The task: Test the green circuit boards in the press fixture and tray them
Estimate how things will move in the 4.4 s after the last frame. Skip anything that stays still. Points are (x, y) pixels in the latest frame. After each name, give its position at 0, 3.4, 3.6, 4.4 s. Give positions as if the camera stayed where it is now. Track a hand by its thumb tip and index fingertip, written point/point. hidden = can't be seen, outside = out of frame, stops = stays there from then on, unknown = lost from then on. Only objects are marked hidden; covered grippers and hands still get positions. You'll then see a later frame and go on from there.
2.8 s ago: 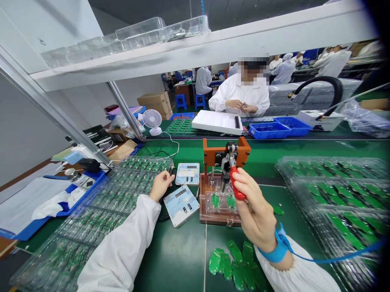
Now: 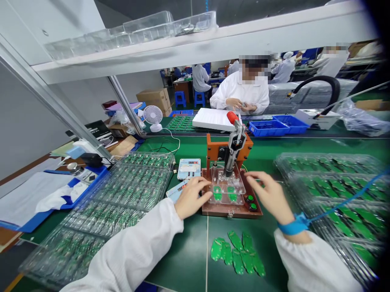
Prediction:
right hand: (249, 176)/(245, 175) outside outside/(376, 253) (248, 249)/(244, 236)

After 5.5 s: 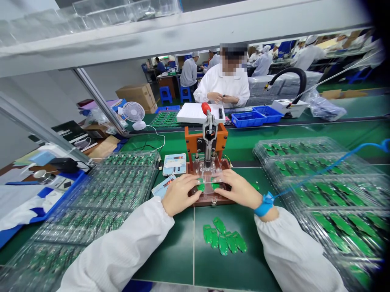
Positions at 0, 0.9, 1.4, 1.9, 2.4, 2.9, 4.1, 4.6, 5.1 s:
red-handled press lever: (206, 108) (206, 108) (206, 108) (210, 136) (209, 156) (212, 156) stops
left hand: (200, 190)/(202, 184) (200, 200)/(202, 184) (200, 205)/(200, 187) (207, 222)/(211, 218) (207, 221)/(211, 218) (183, 182)/(182, 180) (175, 198)/(174, 169) (174, 199)/(174, 169) (177, 181)/(174, 164)
right hand: (216, 190)/(211, 183) (236, 154)/(231, 149) (205, 87)/(200, 100) (217, 134)/(199, 111) (214, 175)/(205, 167) (218, 177)/(209, 169) stops

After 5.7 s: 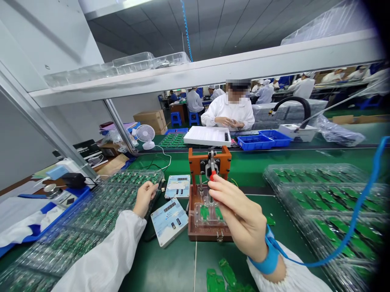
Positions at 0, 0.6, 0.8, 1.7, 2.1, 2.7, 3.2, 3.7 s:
red-handled press lever: (214, 178) (215, 185) (215, 185) (215, 186) (215, 186) (216, 185) (215, 186) (208, 152)
right hand: (221, 203)/(209, 192) (210, 204)/(207, 188) (208, 205)/(208, 188) (210, 204)/(211, 187) (210, 204)/(211, 188) (211, 204)/(210, 188) (215, 201)/(210, 190) (221, 144)/(210, 131)

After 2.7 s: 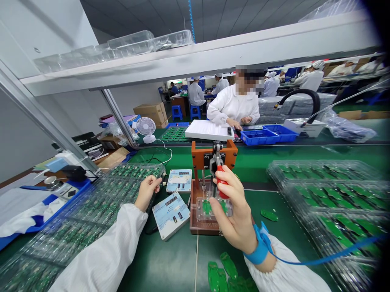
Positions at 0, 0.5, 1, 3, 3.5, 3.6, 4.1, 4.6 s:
red-handled press lever: (222, 181) (221, 182) (217, 144) (214, 123) stops
green circuit board: (222, 206) (222, 206) (222, 206) outside hidden hidden hidden hidden
right hand: (215, 200)/(216, 184) (219, 198)/(216, 187) (233, 136)/(219, 121) outside outside outside outside/(378, 213) (246, 287)/(235, 274)

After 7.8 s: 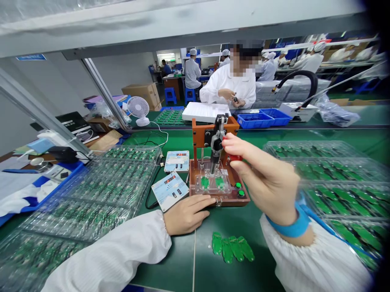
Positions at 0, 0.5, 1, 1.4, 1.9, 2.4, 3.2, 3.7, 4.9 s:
left hand: (204, 215)/(210, 214) (192, 196)/(193, 199) (181, 194)/(182, 166) (182, 193)/(182, 167) (174, 195)/(176, 166) (174, 195)/(175, 166) (162, 159)/(153, 164) stops
right hand: (229, 163)/(219, 147) (221, 174)/(224, 151) (222, 174)/(224, 152) (222, 173)/(224, 151) (222, 174)/(224, 151) (222, 174)/(224, 152) (225, 171)/(222, 152) stops

